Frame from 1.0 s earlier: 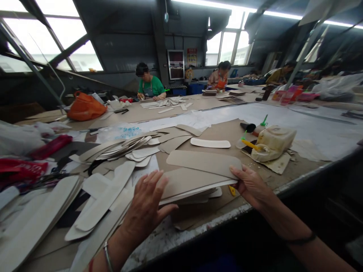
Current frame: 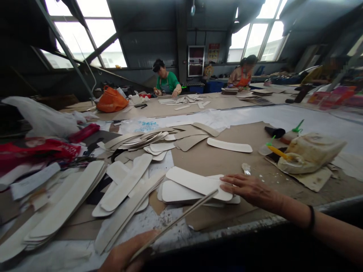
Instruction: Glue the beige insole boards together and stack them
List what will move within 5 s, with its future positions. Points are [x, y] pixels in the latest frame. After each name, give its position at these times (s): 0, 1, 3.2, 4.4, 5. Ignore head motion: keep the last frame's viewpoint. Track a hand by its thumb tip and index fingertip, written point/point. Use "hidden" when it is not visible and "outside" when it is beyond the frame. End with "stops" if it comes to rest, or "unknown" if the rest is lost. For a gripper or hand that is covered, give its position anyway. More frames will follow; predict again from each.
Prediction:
stack of beige insole boards: [187, 193] [187, 193] [187, 193] [192, 193] [195, 197]
thin bunch of beige insole boards: [173, 224] [197, 228] [180, 211] [190, 191] [193, 195]
left hand: [151, 246]/[162, 238] [176, 236]/[186, 267] [179, 209]/[182, 205] [185, 207]/[184, 176] [184, 214]/[186, 189]
right hand: [238, 187]/[222, 189] [223, 209]/[219, 175] unknown

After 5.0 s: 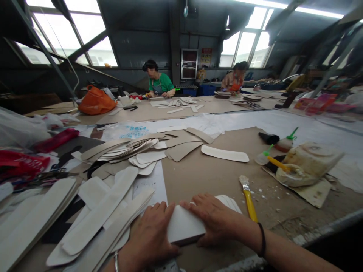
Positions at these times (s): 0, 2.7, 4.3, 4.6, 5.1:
yellow-handled glue brush: [248, 199] [324, 168] [290, 203] [203, 224] [191, 229]
stack of beige insole boards: [187, 227] hidden [199, 236] [188, 246] [179, 248]
beige insole board: hidden hidden [197, 229] [190, 231] [187, 228]
right hand: [201, 251]/[181, 205] [321, 166]/[318, 167] [301, 193]/[298, 196] [205, 214]/[204, 211] [186, 222]/[191, 220]

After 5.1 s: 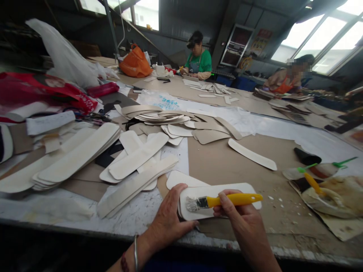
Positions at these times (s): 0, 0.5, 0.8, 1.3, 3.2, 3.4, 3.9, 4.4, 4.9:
yellow-handled glue brush: [224, 200] [253, 201] [272, 200] [250, 224] [195, 218] [198, 215] [212, 235] [218, 231] [232, 222]
stack of beige insole boards: [211, 209] [212, 208] [215, 208] [216, 208] [246, 217] stops
bundle of thin white strips: [136, 187] [136, 187] [136, 187] [136, 187] [148, 199] [166, 217] [162, 234] [173, 219] [171, 217]
translucent white strip: hidden hidden hidden hidden hidden [190, 197] [186, 220] [195, 221] [204, 231]
left hand: [191, 222]/[186, 187] [190, 218]/[186, 187] [189, 216]/[186, 188] [190, 213]/[185, 187] [152, 214]/[156, 214] [172, 246]/[174, 249] [195, 269]/[188, 259] [185, 239]/[184, 267] [189, 235]/[184, 231]
right hand: [223, 193]/[223, 194] [244, 195]/[244, 195] [262, 195]/[261, 196] [245, 220]/[237, 216] [177, 221]/[172, 226] [177, 213]/[176, 222] [188, 228]/[189, 240] [198, 223]/[201, 236] [214, 207]/[211, 214]

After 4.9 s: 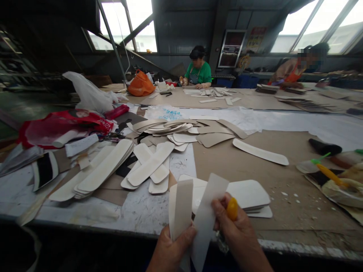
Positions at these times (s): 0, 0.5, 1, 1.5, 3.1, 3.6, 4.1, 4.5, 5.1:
yellow-handled glue brush: [231, 212] [235, 194] [210, 191] [208, 187] [243, 179] [255, 175] [269, 171] [290, 184] [284, 225]
beige insole board: [235, 194] [235, 194] [235, 194] [235, 194] [235, 194] [235, 194] [225, 189] [232, 198] [225, 231]
bundle of thin white strips: [180, 213] [171, 195] [172, 191] [170, 191] hidden hidden [195, 219] [164, 216] [167, 223]
translucent white strip: [208, 221] [251, 217] [243, 213] [240, 206] [216, 198] [216, 198] [224, 191] [232, 198] [223, 229]
left hand: [196, 225]/[194, 225] [188, 199]/[186, 203] [185, 198]/[184, 199] [183, 196]/[184, 196] unknown
right hand: [214, 200]/[214, 208] [221, 198]/[236, 208] [207, 194]/[211, 199] [206, 193]/[211, 198] [244, 181]/[246, 182] [254, 177]/[255, 177] [251, 174]/[262, 177] [265, 185]/[275, 194] [257, 221]/[256, 223]

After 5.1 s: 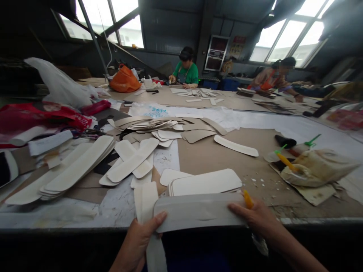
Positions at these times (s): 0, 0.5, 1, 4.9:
yellow-handled glue brush: [248, 202] [256, 209] [262, 210] [261, 224]
beige insole board: [200, 212] [203, 217] [202, 222] [203, 229]
bundle of thin white strips: [147, 212] [149, 211] [152, 213] [153, 219]
translucent white strip: [200, 212] [203, 217] [202, 222] [203, 230]
left hand: [166, 210]/[167, 204] [169, 213]/[163, 199] [176, 220]/[168, 208] [172, 225]/[168, 222]
right hand: [228, 201]/[228, 204] [236, 208]/[233, 206] [251, 203]/[249, 210] [242, 217]/[241, 223]

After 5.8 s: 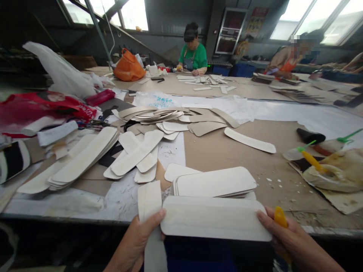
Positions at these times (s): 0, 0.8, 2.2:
yellow-handled glue brush: [280, 221] [280, 218] [270, 221]
beige insole board: [216, 218] [217, 215] [210, 225]
bundle of thin white strips: [151, 213] [150, 207] [158, 208]
translucent white strip: [216, 218] [217, 215] [210, 225]
left hand: [167, 210]/[168, 218] [169, 206]/[165, 185] [179, 218]/[174, 213]

